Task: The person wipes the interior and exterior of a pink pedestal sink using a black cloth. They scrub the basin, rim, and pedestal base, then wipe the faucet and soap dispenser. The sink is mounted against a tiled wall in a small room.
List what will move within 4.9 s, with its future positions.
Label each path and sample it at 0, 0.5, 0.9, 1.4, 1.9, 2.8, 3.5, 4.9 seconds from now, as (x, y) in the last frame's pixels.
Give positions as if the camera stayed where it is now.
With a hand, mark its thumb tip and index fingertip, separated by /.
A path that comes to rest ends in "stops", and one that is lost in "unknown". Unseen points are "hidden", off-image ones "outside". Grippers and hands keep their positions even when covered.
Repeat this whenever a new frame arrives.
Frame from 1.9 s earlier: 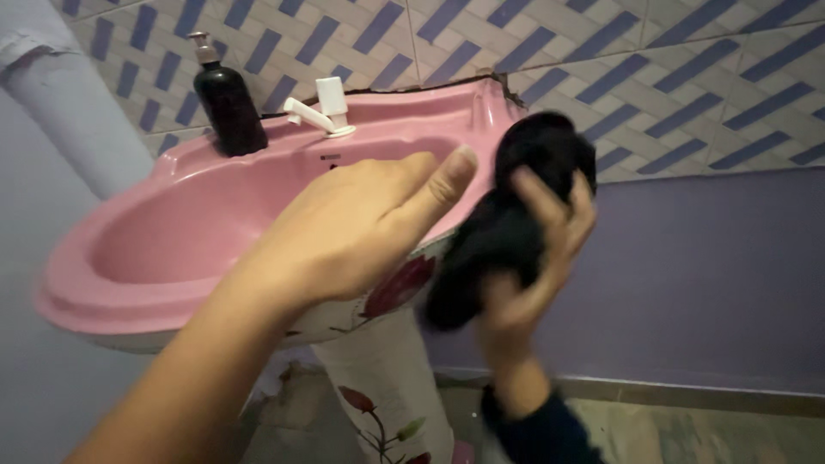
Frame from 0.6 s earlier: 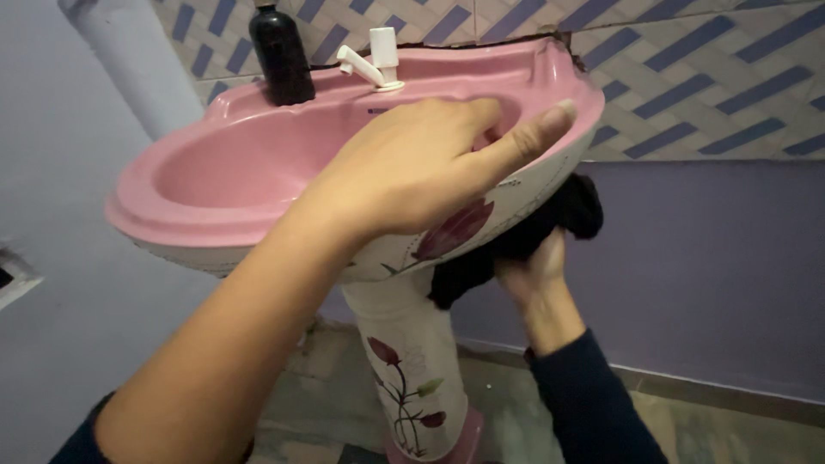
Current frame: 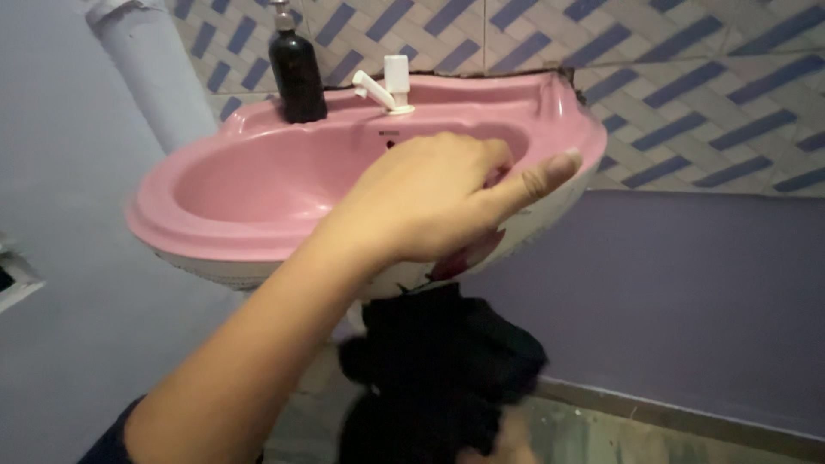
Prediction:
black cloth: (438, 367) (695, 230) (631, 208) (287, 341) (98, 387) (568, 346) (314, 306) (209, 305)
left hand: (559, 166)/(482, 207) (551, 143)/(479, 226) (552, 157)/(494, 191) (130, 241)/(179, 216) (40, 442)/(53, 344) outside (349, 417)/(295, 400) (309, 311)/(226, 316)
right hand: (481, 330)/(447, 317) (662, 200)/(658, 146) (646, 216)/(662, 132) (317, 392)/(260, 265) (152, 450)/(51, 418) (521, 381)/(539, 323) (293, 403)/(289, 328) (447, 203)/(454, 213)

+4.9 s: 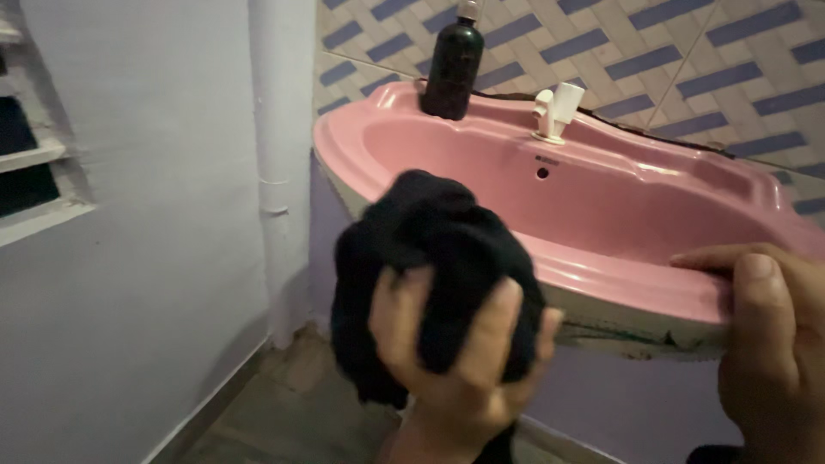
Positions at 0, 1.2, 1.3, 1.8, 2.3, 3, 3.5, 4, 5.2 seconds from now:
black cloth: (432, 277) (631, 410) (643, 421) (479, 355) (352, 207) (320, 161) (335, 136) (374, 80) (298, 161)
left hand: (541, 317)/(501, 300) (624, 352)/(594, 318) (641, 362)/(620, 325) (574, 384)/(503, 342) (477, 231)/(463, 185) (374, 104)/(371, 94) (401, 74)/(404, 73) (396, 72)/(400, 72) (359, 91)/(370, 80)
right hand: (768, 256)/(696, 261) (705, 238)/(664, 235) (707, 242)/(661, 236) (731, 235)/(681, 232) (675, 240)/(651, 254) (638, 249)/(624, 271) (626, 251)/(614, 277) (636, 253)/(619, 278) (638, 269)/(626, 287)

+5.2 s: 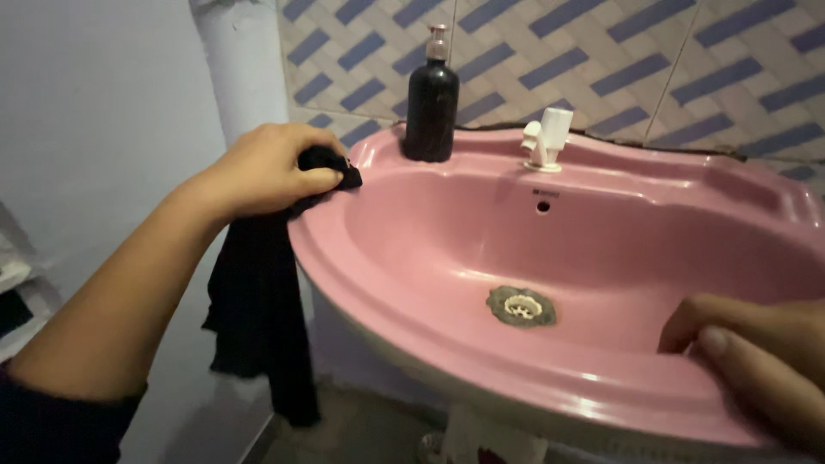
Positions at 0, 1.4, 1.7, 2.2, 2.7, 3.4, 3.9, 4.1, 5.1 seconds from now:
black cloth: (271, 277) (338, 381) (282, 321) (335, 431) outside (383, 420) (402, 381) (455, 420) (529, 456)
left hand: (328, 182)/(338, 163) (385, 381)/(349, 356) (258, 230)/(258, 203) (359, 393)/(331, 358) outside (366, 388)/(309, 360) (332, 309)/(334, 294) (407, 348)/(381, 327) (561, 428)/(493, 421)
right hand: (704, 338)/(690, 354) (725, 326)/(709, 344) (733, 322)/(712, 338) (702, 308)/(698, 344) (726, 298)/(701, 307) (741, 310)/(699, 316) (738, 320)/(702, 335) (748, 327)/(701, 330) outside/(679, 422)

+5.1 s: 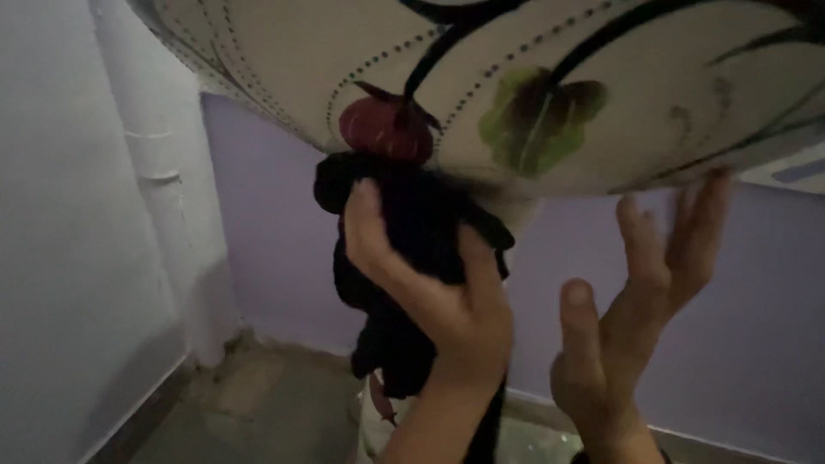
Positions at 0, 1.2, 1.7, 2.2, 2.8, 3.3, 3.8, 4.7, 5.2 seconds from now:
black cloth: (412, 258) (579, 296) (499, 324) (530, 309) (634, 273) (579, 298) (563, 296) (425, 310) (537, 438)
left hand: (467, 225)/(371, 201) (673, 316)/(675, 241) (556, 357)/(486, 286) (646, 342)/(626, 277) (689, 358)/(719, 287) (550, 286)/(566, 260) (362, 224)/(387, 207) (304, 206)/(340, 199) (450, 258)/(461, 243)
right hand: (585, 289)/(639, 225) (708, 292)/(622, 247) (571, 356)/(521, 272) (647, 323)/(612, 256) (711, 278)/(675, 245) (585, 231)/(629, 188) (564, 275)/(590, 240) (411, 345)/(361, 290) (601, 394)/(554, 312)

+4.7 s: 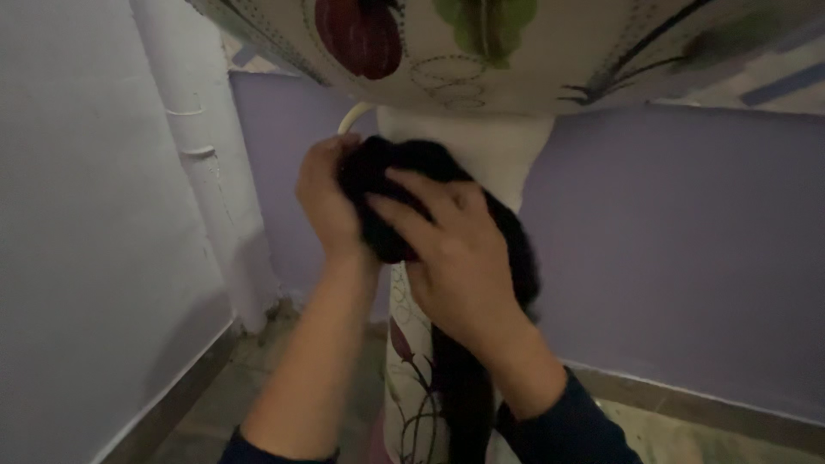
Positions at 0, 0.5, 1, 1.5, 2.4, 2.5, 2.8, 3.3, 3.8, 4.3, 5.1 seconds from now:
black cloth: (432, 226) (531, 318) (565, 276) (531, 250) (469, 365) (464, 391) (520, 286) (475, 350) (562, 270) (492, 244) (411, 363)
left hand: (322, 148)/(352, 141) (448, 172)/(457, 163) (531, 226)/(528, 153) (429, 205)/(468, 148) (446, 374)/(453, 350) (454, 393)/(462, 372) (479, 281)/(496, 253) (467, 368)/(466, 312) (535, 276)/(554, 238) (421, 233)/(422, 191) (356, 365)/(376, 335)
right hand: (421, 249)/(377, 203) (582, 278)/(539, 214) (557, 264)/(599, 156) (613, 245)/(599, 201) (478, 396)/(472, 333) (487, 406)/(477, 353) (554, 292)/(551, 244) (496, 368)/(484, 310) (587, 228)/(606, 180) (527, 209)/(567, 163) (472, 357)/(426, 316)

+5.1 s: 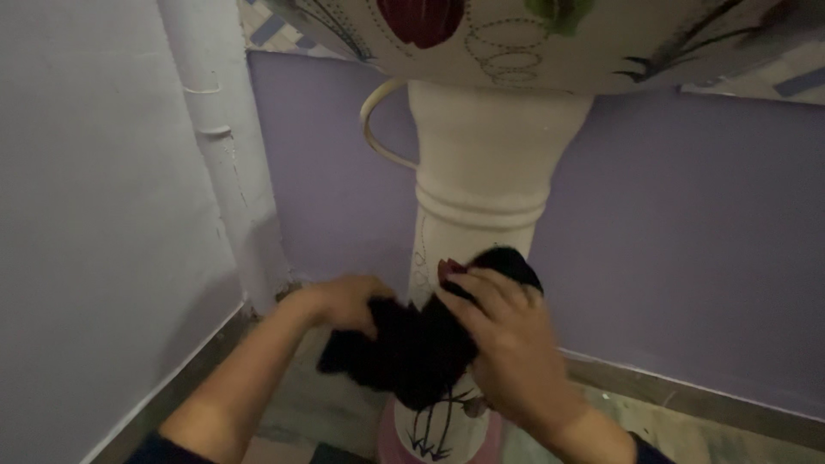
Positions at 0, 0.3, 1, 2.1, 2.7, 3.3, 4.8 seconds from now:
black cloth: (425, 335) (506, 350) (632, 303) (463, 238) (346, 223) (510, 201) (386, 211)
left hand: (369, 333)/(389, 307) (436, 401)/(462, 325) (590, 404)/(545, 306) (394, 257)/(413, 224) (346, 216)/(302, 167) (568, 222)/(607, 194) (370, 168)/(387, 179)
right hand: (488, 333)/(446, 290) (572, 276)/(532, 250) (739, 212)/(747, 190) (485, 240)/(497, 187) (356, 248)/(313, 211) (582, 189)/(596, 165) (573, 195)/(581, 158)

